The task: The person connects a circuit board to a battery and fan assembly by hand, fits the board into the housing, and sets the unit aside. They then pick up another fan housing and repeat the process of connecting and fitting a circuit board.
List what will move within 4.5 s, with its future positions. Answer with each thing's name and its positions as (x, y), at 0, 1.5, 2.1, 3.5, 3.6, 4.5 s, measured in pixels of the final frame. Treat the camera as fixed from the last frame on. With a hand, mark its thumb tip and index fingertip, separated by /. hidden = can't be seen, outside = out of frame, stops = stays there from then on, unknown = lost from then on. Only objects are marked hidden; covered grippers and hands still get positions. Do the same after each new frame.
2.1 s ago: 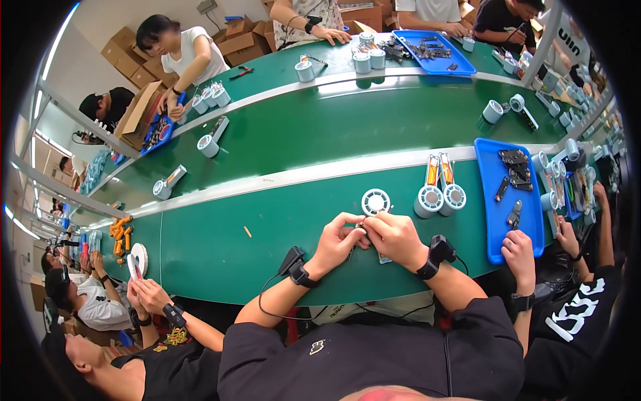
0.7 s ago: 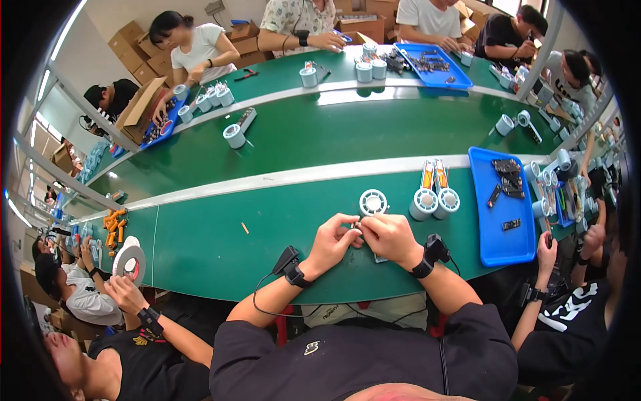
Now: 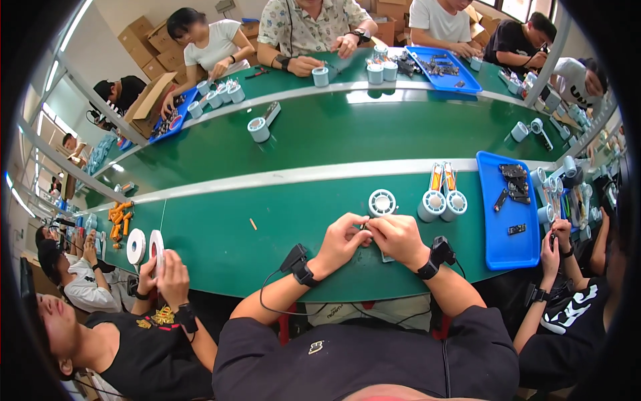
black circuit board: (362, 230) (362, 245) (372, 240) (378, 230) (378, 231) hidden
left hand: (367, 230)/(367, 219) (368, 241)/(370, 226) (380, 246)/(380, 237) (382, 238)/(380, 224) (382, 237)/(381, 224) (383, 236)/(380, 230)
right hand: (371, 225)/(373, 224) (375, 235)/(373, 230) (389, 229)/(387, 217) (390, 228)/(385, 223) stops

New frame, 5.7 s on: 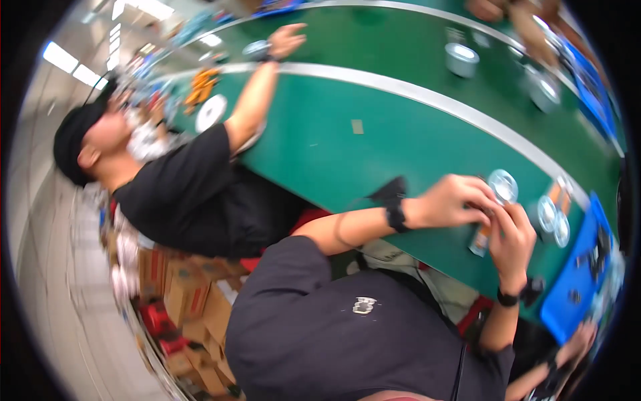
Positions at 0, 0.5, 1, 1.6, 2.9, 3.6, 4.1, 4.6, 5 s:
black circuit board: hidden (488, 181) (481, 171) (480, 178) (465, 149) (476, 166) (473, 161) (463, 157) (469, 173)
pair of light blue fan housings: (554, 214) (554, 214) (554, 214) (554, 214) (554, 214) (548, 183) (293, 113) (317, 124) (317, 124)
left hand: (484, 222)/(493, 210) (486, 217)/(488, 212) (481, 209)/(480, 205) (485, 201)/(483, 196) (463, 186)/(469, 179) (484, 201)/(487, 194) (474, 201)/(481, 190) (468, 186)/(473, 175) (473, 204)/(477, 195)
right hand: (497, 216)/(495, 204) (498, 219)/(496, 207) (492, 212)/(490, 201) (498, 208)/(496, 198) (469, 188)/(469, 179) (535, 199)/(554, 176) (310, 145)/(296, 121) (505, 199)/(513, 195) (484, 204)/(487, 197)

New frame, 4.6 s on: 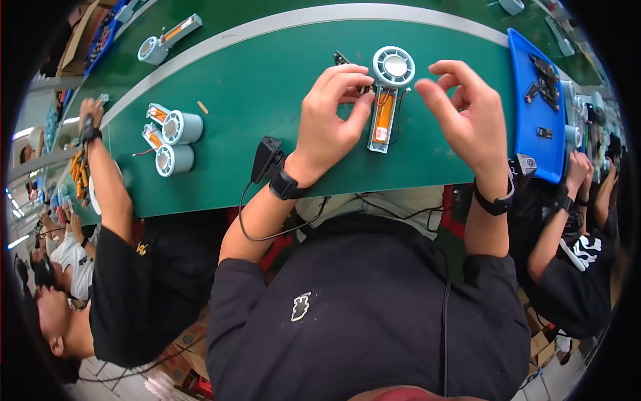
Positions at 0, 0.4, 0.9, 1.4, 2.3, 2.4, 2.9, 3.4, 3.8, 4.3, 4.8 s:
black circuit board: (348, 68) (365, 82) (368, 66) (389, 92) (394, 104) (391, 98) (405, 94) (398, 95) (395, 106) (398, 99) (389, 100)
left hand: (371, 96)/(370, 82) (389, 111)/(388, 100) (384, 95)/(388, 75) (389, 106)/(393, 79) (407, 108)/(405, 98) (405, 102)/(404, 92) (416, 104)/(407, 84) (414, 109)/(407, 89) stops
right hand: (425, 89)/(433, 79) (402, 104)/(401, 95) (404, 88)/(399, 75) (402, 91)/(398, 83) (409, 94)/(413, 91) (404, 94)/(405, 88) (422, 90)/(419, 84) (416, 91)/(416, 88) (414, 95)/(417, 93) (414, 93)/(421, 93) (432, 82)/(442, 87)

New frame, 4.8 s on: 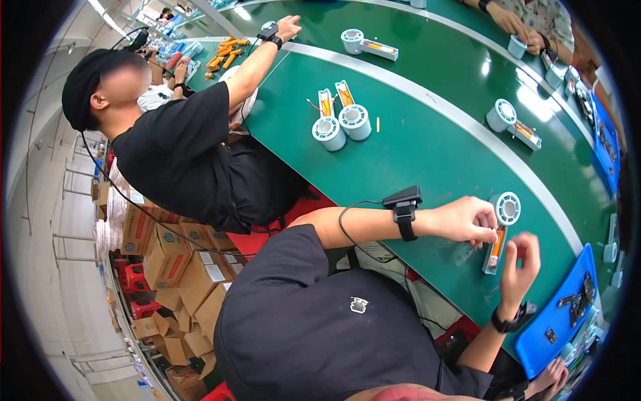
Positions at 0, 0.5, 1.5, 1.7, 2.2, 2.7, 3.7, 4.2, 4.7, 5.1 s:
light blue fan housing with battery: (503, 225) (498, 244) (500, 231) (500, 231) (499, 210) (506, 234) (504, 237) (506, 226) (507, 233) (503, 241)
black circuit board: (481, 229) (514, 255) (512, 240) (513, 238) (512, 238) (519, 246) (518, 248) (519, 240) (518, 239) (514, 248)
left hand: (491, 243)/(494, 235) (501, 251)/(515, 241) (505, 231)/(507, 230) (502, 230)/(503, 232) (489, 225)/(490, 222) (500, 224)/(507, 220) (502, 225)/(504, 221) (492, 228)/(496, 220) (502, 223)/(505, 220) (497, 219)/(499, 218)
right hand: (514, 239)/(516, 247) (510, 258)/(506, 255) (507, 244)/(513, 228) (507, 242)/(512, 227) (505, 238)/(514, 222) (505, 241)/(512, 232) (509, 236)/(513, 226) (514, 237)/(521, 226) (510, 238)/(510, 228) (503, 237)/(506, 228)

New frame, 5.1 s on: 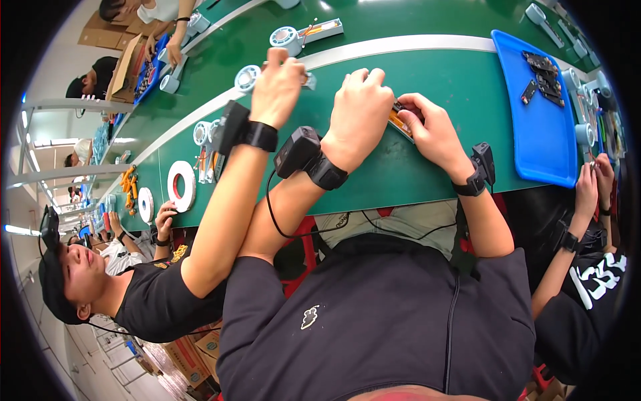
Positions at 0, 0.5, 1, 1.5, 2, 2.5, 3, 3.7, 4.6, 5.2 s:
light blue fan housing with battery: (393, 114) (384, 113) (387, 114) (382, 103) (383, 95) (403, 102) (269, 38) (328, 14) stops
black circuit board: (406, 108) (407, 112) (406, 110) (405, 108) (386, 109) (393, 113) (277, 28) (269, 28) (269, 28) hidden
black circuit board: hidden hidden hidden hidden hidden hidden hidden (543, 78) (258, 99) (185, 118)
left hand: (380, 104)/(381, 101) (371, 102)/(372, 99) (373, 100)/(375, 97) (373, 107)/(372, 104) (375, 112)/(375, 112) (381, 109)/(380, 108) (261, 36)/(261, 33) (357, 95)/(354, 91) (271, 123)/(281, 122) (322, 98)/(316, 41)
right hand: (402, 109)/(399, 100) (398, 115)/(396, 105) (399, 112)/(395, 104) (405, 110)/(402, 98) (398, 112)/(392, 97) (415, 109)/(404, 101) (549, 89)/(543, 74) (552, 71)/(549, 63) (346, 117)/(343, 78) (520, 90)/(519, 69)

